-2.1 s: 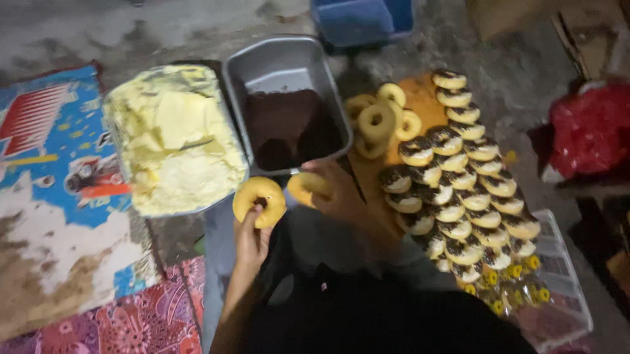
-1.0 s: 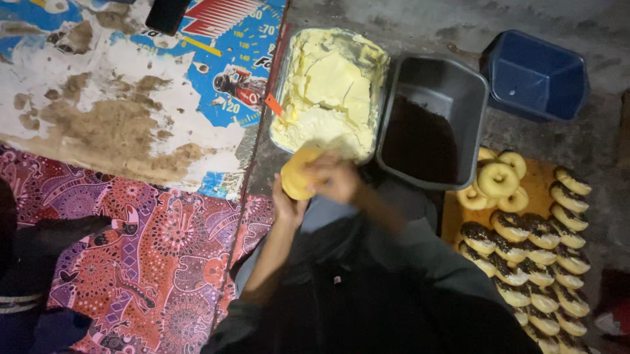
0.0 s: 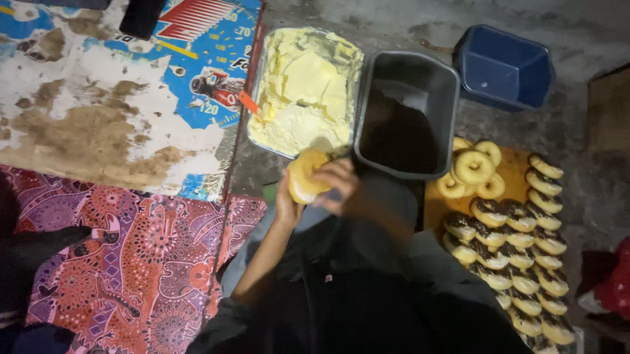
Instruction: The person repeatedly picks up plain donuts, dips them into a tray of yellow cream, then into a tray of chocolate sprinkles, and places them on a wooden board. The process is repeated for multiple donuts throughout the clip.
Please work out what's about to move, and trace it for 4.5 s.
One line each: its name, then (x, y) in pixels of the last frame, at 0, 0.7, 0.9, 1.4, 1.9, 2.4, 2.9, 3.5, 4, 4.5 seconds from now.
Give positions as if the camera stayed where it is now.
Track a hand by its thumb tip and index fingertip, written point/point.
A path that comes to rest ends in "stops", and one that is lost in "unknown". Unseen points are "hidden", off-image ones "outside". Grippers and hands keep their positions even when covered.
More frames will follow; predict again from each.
ring donut: (302, 184) (330, 176) (324, 174) (328, 176) (347, 184) (355, 184) (397, 164) (429, 170) (538, 193) (526, 196)
ring donut: (312, 170) (361, 145) (338, 162) (393, 146) (506, 210) (527, 213) (528, 202) stops
left hand: (283, 171)/(301, 163) (307, 167)/(325, 159) (304, 163)/(324, 158) (302, 171)/(320, 164) (314, 175)/(334, 172) (323, 181)/(337, 175) (337, 177)/(343, 178) (320, 177)/(328, 178) (323, 175)/(335, 174) (328, 177)/(339, 177)
right hand: (322, 198)/(323, 173) (345, 167)/(351, 147) (350, 190)/(345, 168) (389, 149)/(391, 146) (521, 227)/(524, 221) (540, 217)/(545, 214) (404, 160)/(395, 156) (445, 177)/(437, 172) (550, 202)/(558, 200) (504, 195)/(506, 195)

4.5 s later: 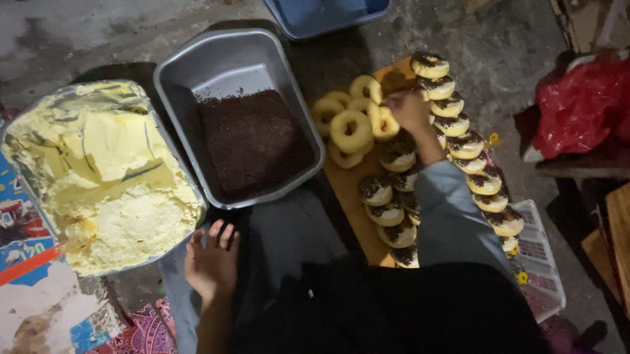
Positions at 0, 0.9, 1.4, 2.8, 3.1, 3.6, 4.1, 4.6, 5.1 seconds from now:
ring donut: (404, 100) (408, 99) (388, 99) stops
ring donut: (385, 123) (385, 123) (386, 136) (92, 239) (82, 292) (93, 236) (89, 295) (138, 248) (208, 130)
ring donut: hidden hidden hidden (150, 278) (144, 272) (152, 260) (150, 251) (157, 224) (172, 225)
left hand: (185, 245)/(199, 231) (204, 245)/(214, 230) (201, 246)/(212, 231) (112, 295)/(134, 269) (106, 283)/(123, 256) (123, 277)/(135, 252) (128, 262)/(143, 236) (129, 234)/(150, 209) (134, 237)/(155, 212)
right hand: (387, 107)/(389, 104) (380, 125)/(367, 113) (386, 131)/(375, 115) (135, 226)/(116, 223) (140, 255)/(117, 258) (145, 237)/(116, 242) (154, 280)/(133, 261) (194, 244)/(160, 228) (224, 131)/(221, 120)

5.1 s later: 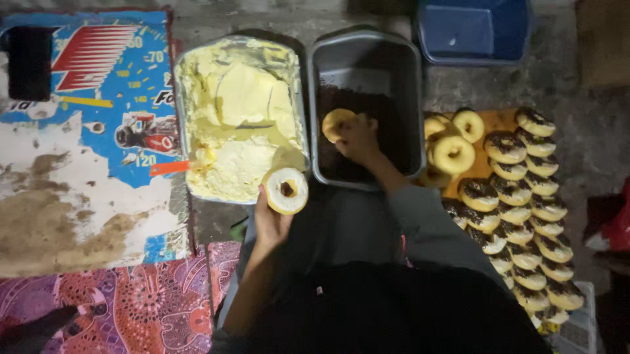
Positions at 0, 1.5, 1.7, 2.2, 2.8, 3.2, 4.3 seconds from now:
ring donut: (340, 125) (506, 130) stops
ring donut: (286, 191) (349, 177) (364, 115) (386, 158) (483, 174) (478, 171) (478, 171)
left hand: (258, 188)/(278, 175) (301, 188)/(304, 179) (251, 199)/(258, 184) (257, 203)/(267, 187) (292, 199)/(302, 186) (292, 199)/(302, 186) (292, 196)/(297, 182)
right hand: (344, 131)/(343, 122) (365, 164)/(353, 153) (357, 124)/(362, 107) (408, 156)/(398, 148) (497, 179)/(505, 176) (493, 166)/(531, 153) (458, 137)/(486, 115)

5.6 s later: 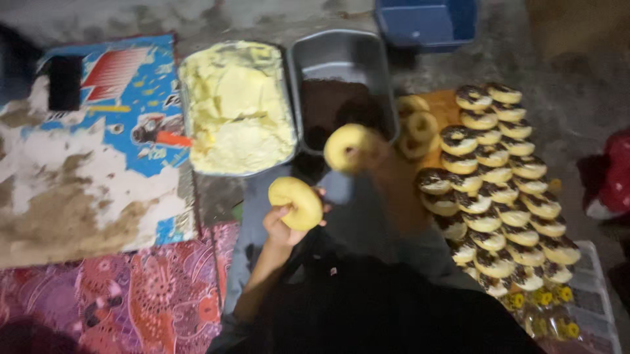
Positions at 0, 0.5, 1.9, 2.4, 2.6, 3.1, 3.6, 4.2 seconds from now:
ring donut: (350, 148) (241, 210) (247, 172) (265, 176) (276, 165) (323, 122) (413, 125) (442, 131)
ring donut: (295, 204) (242, 210) (249, 194) (264, 182) (276, 188) (286, 199) (273, 203) (286, 198)
left hand: (285, 207)/(309, 184) (218, 212)/(237, 196) (214, 194)/(232, 180) (236, 183)/(256, 170) (240, 180)/(260, 168) (257, 191)/(278, 183) (249, 195)/(270, 186) (269, 187)/(289, 178)
right hand: (351, 159)/(344, 143) (252, 217)/(244, 201) (252, 190)/(237, 180) (270, 183)/(265, 173) (283, 182)/(272, 165) (321, 123)/(322, 113) (431, 127)/(422, 124) (455, 142)/(465, 130)

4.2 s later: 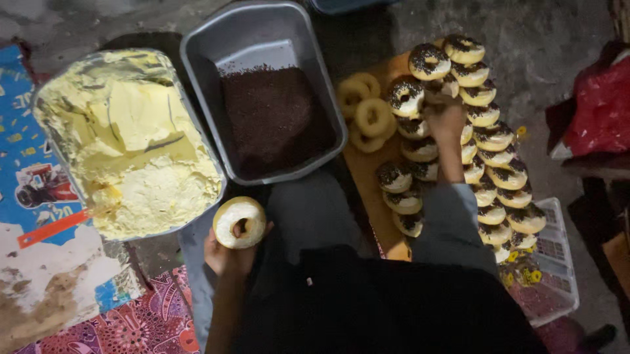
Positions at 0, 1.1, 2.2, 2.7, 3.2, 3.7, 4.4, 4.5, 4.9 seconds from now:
ring donut: (240, 223) (239, 220) (259, 190) (264, 117) (400, 91) (398, 77) (397, 65) stops
ring donut: (374, 116) (374, 116) (374, 116) (374, 116) (374, 116) (374, 116) (368, 148) (332, 189) (211, 258)
ring donut: (365, 138) (365, 138) (365, 138) (365, 138) (365, 138) (365, 138) (357, 158) (312, 200) (195, 240)
left hand: (215, 227)/(238, 207) (226, 223)/(233, 207) (223, 186)/(245, 181) (226, 199)/(244, 191) (223, 202)/(242, 193) (221, 200)/(241, 191) (235, 213)/(254, 202) (255, 221)/(280, 209) (197, 250)/(198, 233)
right hand: (420, 110)/(431, 93) (399, 115)/(415, 77) (262, 168)/(254, 165) (262, 119)/(263, 110) (418, 91)/(413, 81) (412, 73)/(412, 74) (356, 148)/(366, 133) (325, 192)/(326, 171) (224, 270)/(219, 248)

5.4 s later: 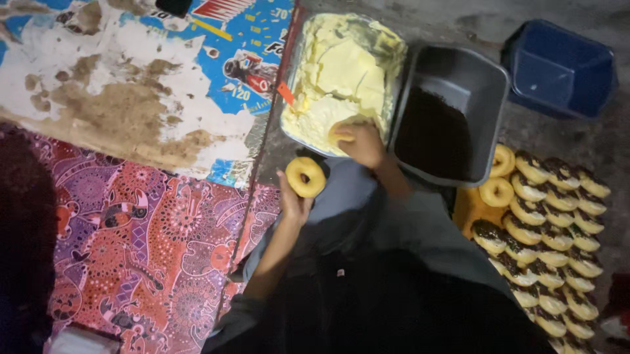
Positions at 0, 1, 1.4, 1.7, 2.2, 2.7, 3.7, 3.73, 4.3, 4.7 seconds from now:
ring donut: (344, 134) (375, 159) (440, 133) (424, 148) (517, 216) (490, 222) (499, 229) stops
ring donut: (305, 177) (329, 173) (337, 176) (345, 183) (339, 182) (340, 184) (413, 147) (414, 147) (525, 268) (530, 275)
left hand: (277, 172)/(300, 161) (310, 160)/(330, 156) (319, 164)/(340, 161) (328, 173)/(350, 173) (323, 169)/(346, 168) (324, 170)/(348, 170) (353, 173)/(364, 175) (352, 173)/(363, 175) (478, 204)/(481, 198) (493, 200)/(500, 174)
right hand: (336, 148)/(332, 134) (361, 179)/(365, 157) (426, 145)/(430, 131) (427, 156)/(429, 148) (530, 233)/(532, 226) (501, 231)/(508, 230) (414, 155)/(412, 149) (416, 156)/(413, 151) (545, 286)/(537, 263) (553, 290)/(550, 277)

